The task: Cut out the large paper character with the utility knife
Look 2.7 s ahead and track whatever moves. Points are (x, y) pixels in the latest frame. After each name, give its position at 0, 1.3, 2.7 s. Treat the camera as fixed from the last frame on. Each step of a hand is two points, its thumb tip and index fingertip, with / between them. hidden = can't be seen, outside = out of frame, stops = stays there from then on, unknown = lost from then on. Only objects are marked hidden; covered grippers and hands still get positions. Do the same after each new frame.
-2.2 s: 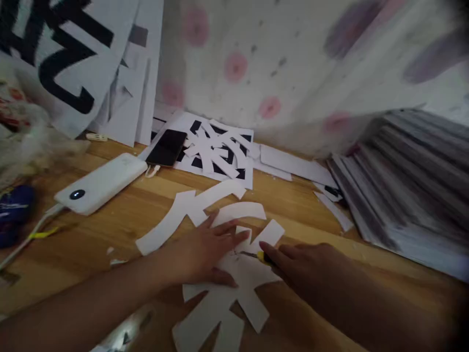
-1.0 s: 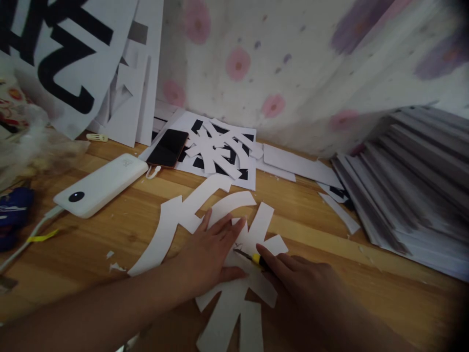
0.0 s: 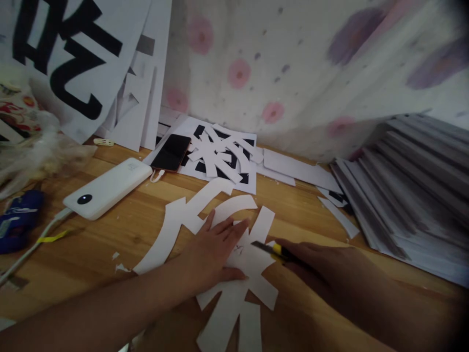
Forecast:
large white paper character cutout: (221, 260) (236, 230) (234, 233)
yellow and black utility knife: (292, 257) (356, 273) (356, 273)
left hand: (245, 280)/(249, 225) (237, 238)/(248, 193) (235, 242)/(249, 191)
right hand: (290, 258)/(274, 247) (281, 267)/(250, 241) (262, 258)/(243, 241)

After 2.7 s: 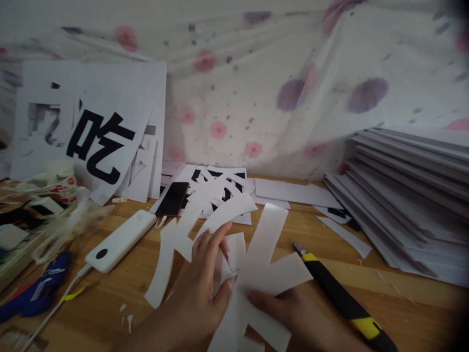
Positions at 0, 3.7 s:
large white paper character cutout: (224, 269) (252, 287)
yellow and black utility knife: (341, 296) (320, 266)
left hand: (225, 278)/(227, 228) (236, 299)/(235, 247)
right hand: (249, 292)/(239, 278) (315, 274)/(308, 254)

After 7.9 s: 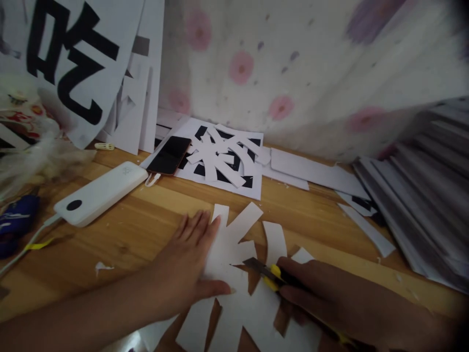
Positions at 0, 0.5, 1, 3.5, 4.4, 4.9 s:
large white paper character cutout: (238, 293) (227, 279) (210, 297) (208, 303) (172, 310) (185, 302)
yellow and black utility knife: (292, 291) (289, 288) (271, 278) (272, 273) (276, 266) (271, 282)
left hand: (230, 288)/(220, 220) (231, 251)/(223, 195) (236, 297)/(246, 226) (219, 303)/(249, 235) (172, 243)/(213, 212) (222, 310)/(239, 233)
right hand: (282, 285)/(287, 301) (272, 267)/(263, 274) (264, 279)/(264, 282) (263, 279)/(261, 280) (265, 274)/(255, 257) unknown

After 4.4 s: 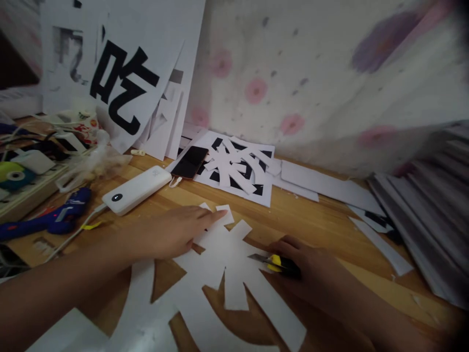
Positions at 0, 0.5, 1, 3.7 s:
large white paper character cutout: (191, 288) (201, 284) stops
yellow and black utility knife: (283, 266) (277, 280) (270, 295) (271, 291)
left hand: (191, 234)/(227, 211) (232, 296)/(249, 232) (239, 300)/(248, 233) (238, 303)/(245, 230)

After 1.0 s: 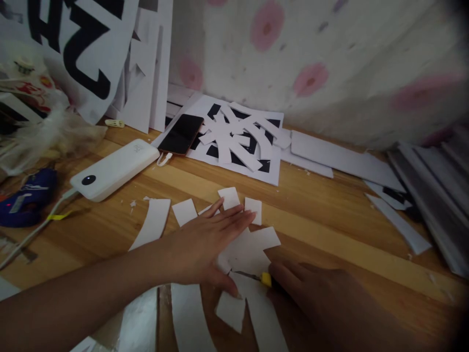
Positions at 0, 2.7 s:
right hand: (278, 294)/(271, 296) (285, 291)/(271, 283)

